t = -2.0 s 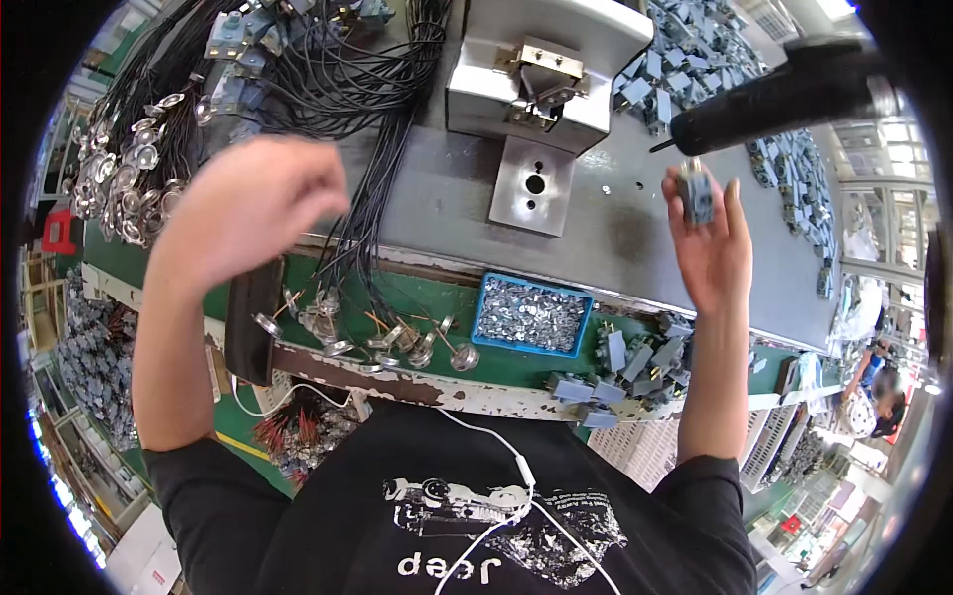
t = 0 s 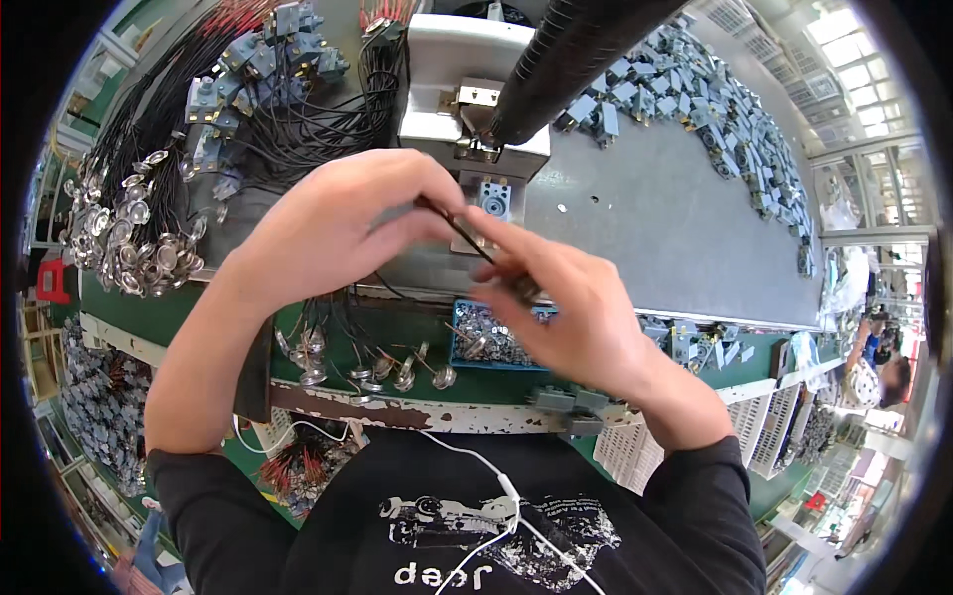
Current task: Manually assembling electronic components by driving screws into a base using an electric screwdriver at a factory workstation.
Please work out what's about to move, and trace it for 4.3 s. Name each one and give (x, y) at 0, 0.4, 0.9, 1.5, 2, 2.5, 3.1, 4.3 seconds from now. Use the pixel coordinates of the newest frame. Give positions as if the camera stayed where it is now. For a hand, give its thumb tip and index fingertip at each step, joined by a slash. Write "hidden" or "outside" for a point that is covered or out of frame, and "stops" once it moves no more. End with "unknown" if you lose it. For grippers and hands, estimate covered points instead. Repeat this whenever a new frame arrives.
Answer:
black electric screwdriver: (573, 52) (573, 52) (573, 52) (573, 52) (573, 52) (645, 73) (509, 44) (619, 48)
metal disc with black-sleeved lead: (521, 287) (585, 242) (533, 265) (490, 278) (497, 211) stops
left hand: (421, 228)/(439, 210) (470, 248)/(483, 229) (454, 262)/(479, 252) (449, 311)/(455, 308) (478, 235)/(489, 204) (472, 235)/(477, 209) (487, 238)/(478, 209) (481, 243)/(477, 210)
right hand: (484, 317)/(472, 233) (564, 254)/(567, 217) (526, 282)/(513, 233) (487, 293)/(481, 281) (753, 83)/(763, 47) outside outside outside

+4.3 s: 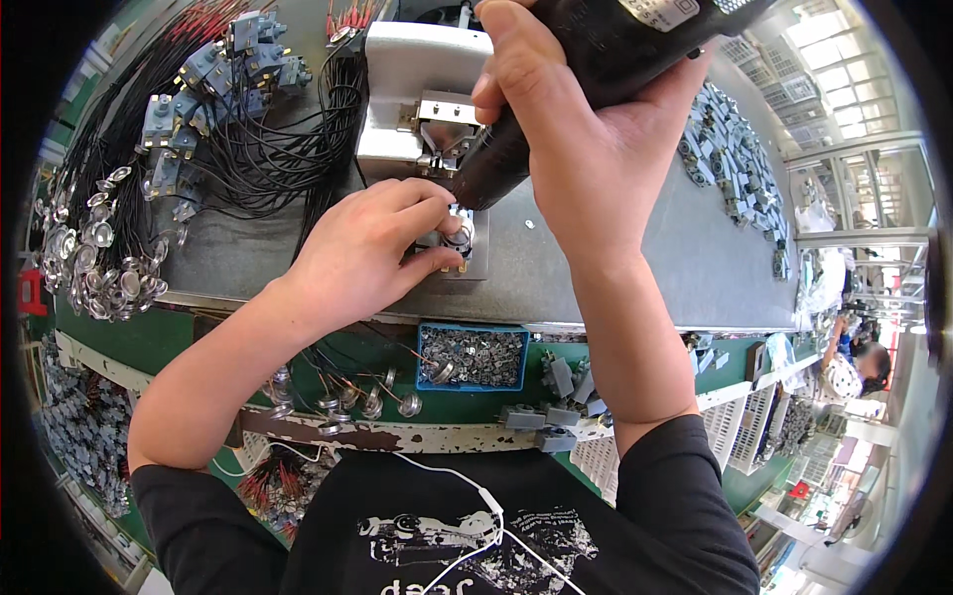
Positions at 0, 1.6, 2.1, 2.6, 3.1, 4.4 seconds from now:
black electric screwdriver: (596, 59) (630, 77) (588, 12) (753, 150) (688, 140) (661, 112)
grey-blue thermostat base: (462, 235) (462, 235) (462, 235) (462, 235) (462, 235) (441, 275)
metal disc with black-sleeved lead: (460, 235) (462, 237) (462, 237) (462, 237) (462, 237) (442, 270)
left hand: (446, 263)/(441, 229) (465, 380)/(471, 373) (474, 374)/(483, 366) (447, 260)/(440, 250) (453, 259)/(447, 223) (434, 281)/(460, 244)
right hand: outside outside outside (564, 115)/(676, 65) (531, 114)/(606, 60) (598, 116)/(771, 79)

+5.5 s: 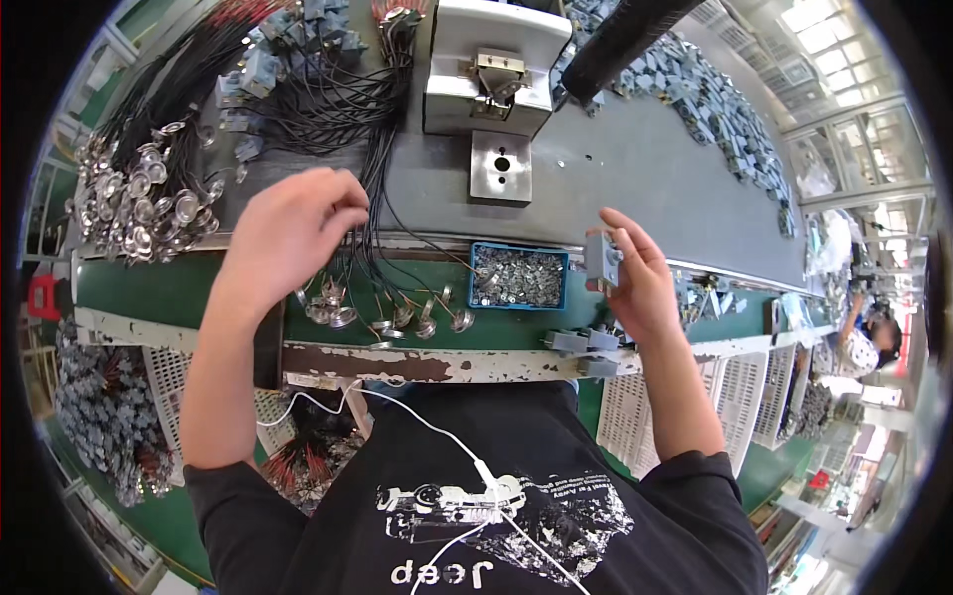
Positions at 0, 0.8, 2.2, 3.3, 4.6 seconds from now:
black electric screwdriver: (625, 33) (625, 33) (625, 33) (625, 33) (583, 50)
grey-blue thermostat base: (602, 260) (520, 175) (511, 155) stops
metal disc with black-sleeved lead: hidden (263, 273) (537, 209) (537, 185) (502, 165)
left hand: (354, 210)/(346, 197) (318, 179)/(316, 185) (436, 200)/(470, 193) (469, 190)/(494, 177) (485, 183)/(487, 163)
right hand: (616, 231)/(598, 211) (507, 197)/(509, 153) (526, 226)/(506, 206) (532, 201)/(517, 165) outside

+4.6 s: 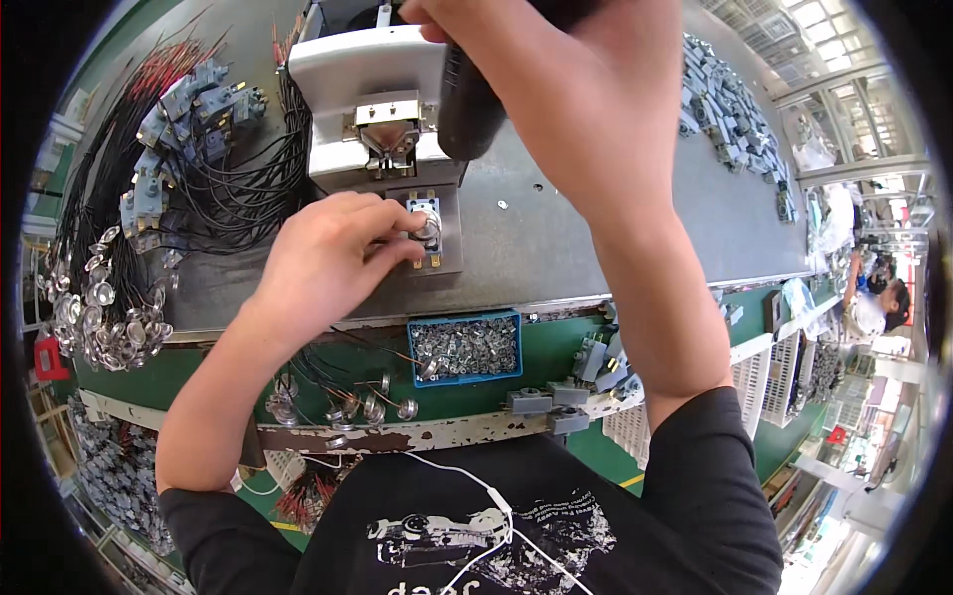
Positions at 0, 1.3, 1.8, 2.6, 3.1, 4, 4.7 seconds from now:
black electric screwdriver: (479, 82) (536, 6) (541, 14) (474, 51) (518, 117) outside (374, 71)
left hand: (410, 254)/(409, 228) (413, 258)/(416, 225) (417, 255)/(417, 223) (420, 252)/(410, 227) (440, 317)/(446, 298) (469, 369)/(476, 363) (375, 252)/(373, 234)
right hand: outside (373, 4)/outside (381, 21)/outside (319, 52)/outside (537, 20)/outside outside outside

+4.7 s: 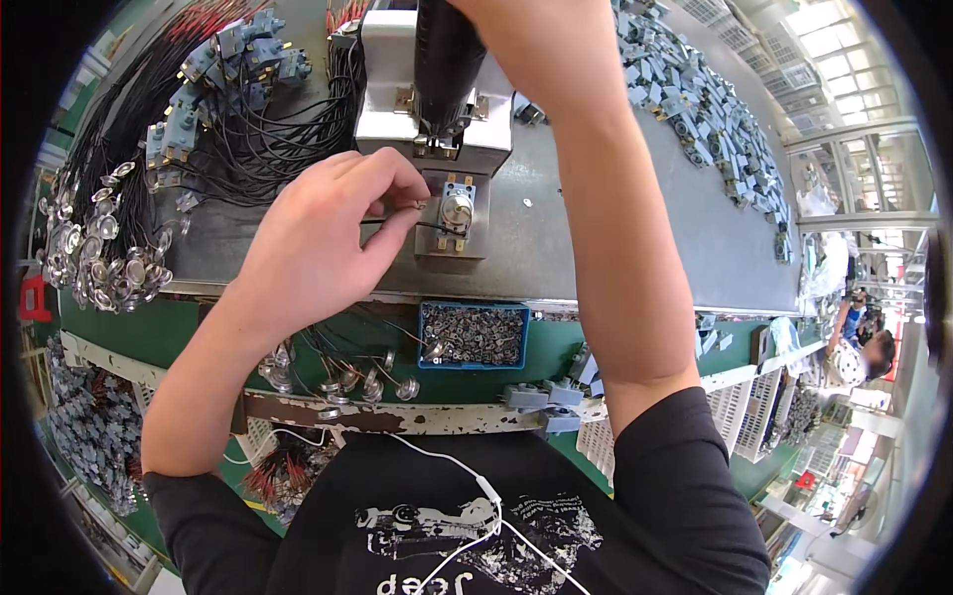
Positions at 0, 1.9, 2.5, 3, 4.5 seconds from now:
black electric screwdriver: (447, 52) (629, 94) (560, 91) (593, 178) (593, 178)
grey-blue thermostat base: (456, 210) (456, 210) (456, 210) (293, 94) hidden
metal disc with black-sleeved lead: (456, 210) (456, 210) (339, 176) (228, 153) hidden
left hand: (405, 226)/(408, 207) (447, 241)/(448, 195) (445, 244)/(449, 196) (294, 148)/(284, 101) (444, 327)/(449, 323)
right hand: outside (478, 102)/(489, 72) (436, 91)/(495, 11) (602, 259)/(666, 197) (555, 255)/(544, 226)

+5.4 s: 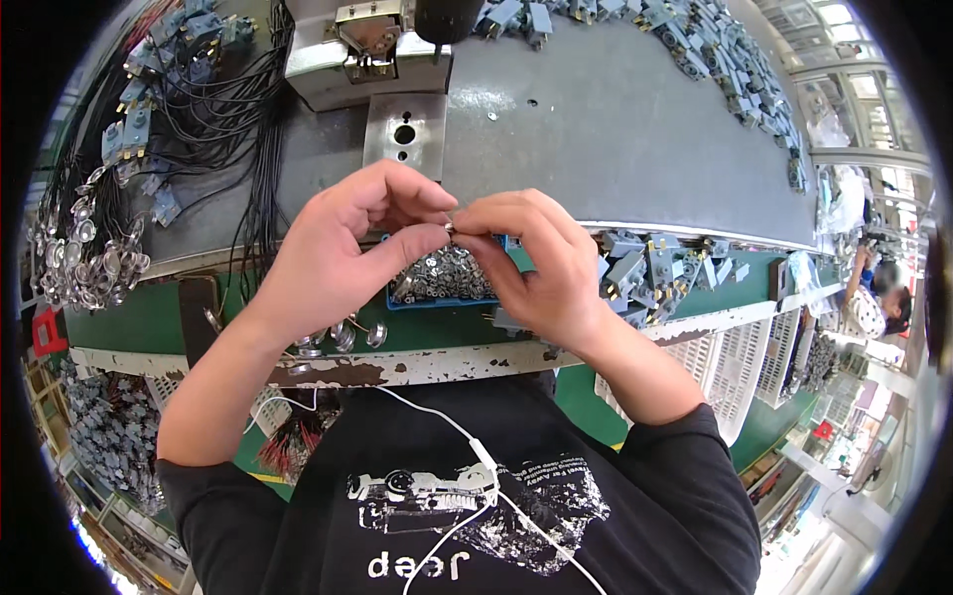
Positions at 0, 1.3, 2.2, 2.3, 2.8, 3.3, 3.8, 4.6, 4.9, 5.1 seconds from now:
grey-blue thermostat base: hidden hidden hidden hidden hidden hidden (690, 225) (435, 128) (402, 132) (423, 125)
metal disc with black-sleeved lead: hidden hidden hidden hidden hidden hidden (407, 291) (461, 260) (474, 254) (474, 254)
left hand: (437, 232)/(439, 202) (372, 202)/(382, 185) unknown
right hand: (465, 239)/(465, 221) (443, 268)/(450, 263) (498, 224)/(474, 207) (543, 223)/(523, 195) (709, 255)/(733, 246) (661, 252)/(697, 228) (668, 249)/(695, 183) (437, 173)/(418, 69) (408, 176)/(403, 99) (433, 162)/(434, 91)

